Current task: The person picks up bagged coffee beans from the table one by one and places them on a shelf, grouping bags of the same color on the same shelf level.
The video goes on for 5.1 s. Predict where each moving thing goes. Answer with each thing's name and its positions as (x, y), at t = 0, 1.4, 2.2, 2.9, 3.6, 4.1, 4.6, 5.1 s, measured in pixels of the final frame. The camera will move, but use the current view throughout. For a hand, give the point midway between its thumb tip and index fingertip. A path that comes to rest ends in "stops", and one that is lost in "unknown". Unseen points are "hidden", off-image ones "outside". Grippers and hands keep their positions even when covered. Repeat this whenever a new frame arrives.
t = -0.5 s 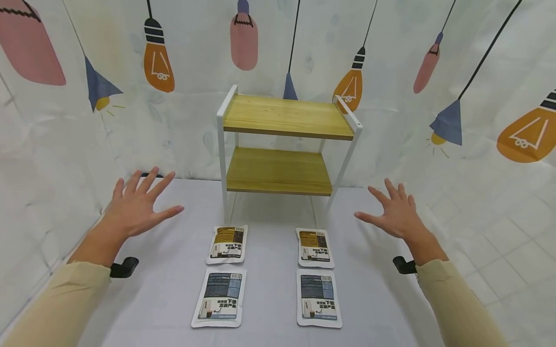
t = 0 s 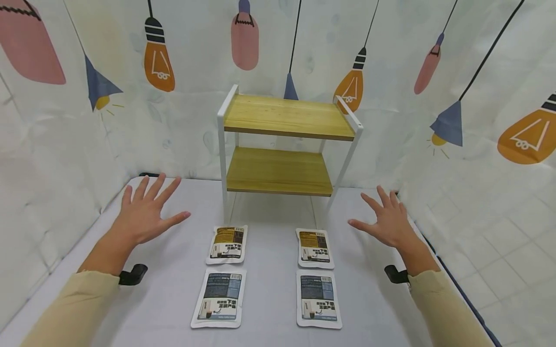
right hand: (352, 210) (329, 231) (315, 239) (311, 241) (308, 246) stops

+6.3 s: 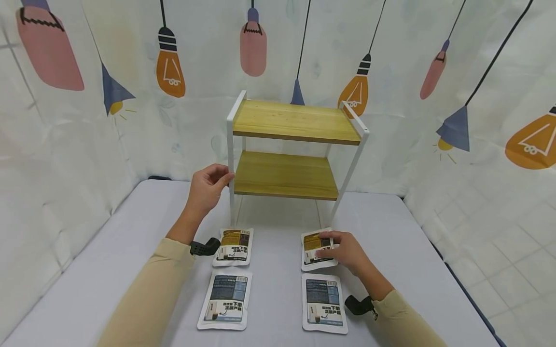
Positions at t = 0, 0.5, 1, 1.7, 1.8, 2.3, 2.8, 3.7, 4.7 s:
yellow-labeled coffee bag: (319, 250) (317, 247) (316, 239) (317, 228) (318, 227) (320, 221) (321, 216) (325, 203) (330, 188)
right hand: (310, 248) (309, 245) (309, 237) (312, 225) (313, 223) (314, 219) (316, 213) (321, 200) (326, 183)

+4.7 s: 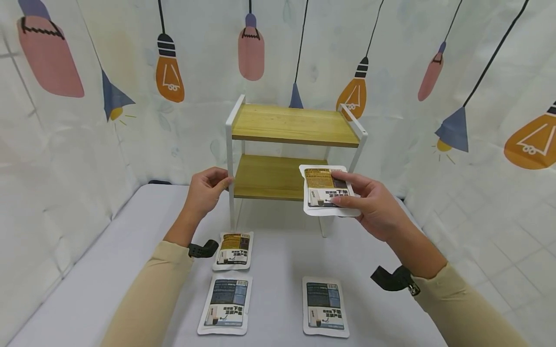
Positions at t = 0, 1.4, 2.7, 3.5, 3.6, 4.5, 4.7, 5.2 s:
yellow-labeled coffee bag: (328, 190) (333, 161) (332, 148) (331, 144) (331, 143) (330, 137) stops
right hand: (325, 185) (333, 156) (331, 144) (329, 145) (329, 143) (329, 137) stops

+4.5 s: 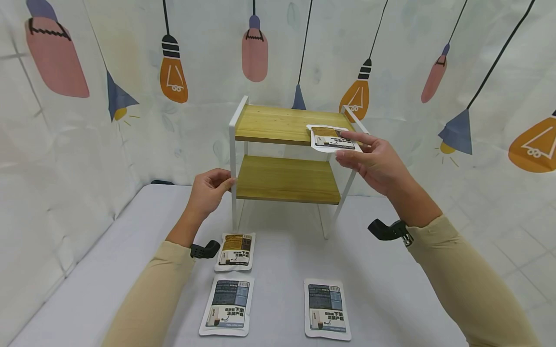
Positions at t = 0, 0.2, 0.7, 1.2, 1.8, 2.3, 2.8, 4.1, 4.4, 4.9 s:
yellow-labeled coffee bag: (333, 139) (333, 138) (331, 136) (331, 133) (330, 130) stops
right hand: (332, 138) (333, 138) (332, 137) (332, 136) (331, 134) (331, 133) (329, 133) (322, 150) (320, 160) (308, 180)

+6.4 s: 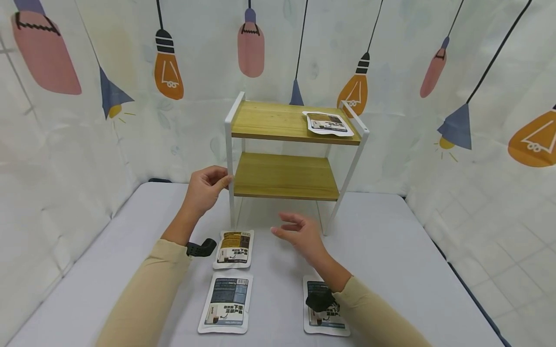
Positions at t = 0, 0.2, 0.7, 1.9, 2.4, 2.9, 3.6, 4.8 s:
right hand: (266, 225) (260, 229) (243, 237) (225, 246) stops

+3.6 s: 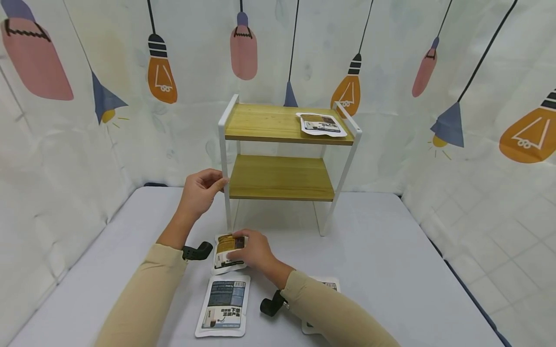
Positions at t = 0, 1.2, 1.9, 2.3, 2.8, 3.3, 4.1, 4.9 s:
yellow-labeled coffee bag: (230, 253) (234, 253) (238, 253) (240, 254) (244, 251) (248, 246) (254, 240) (258, 232)
right hand: (218, 249) (220, 250) (223, 253) (226, 254) (232, 249) (237, 244) (243, 236) (249, 227)

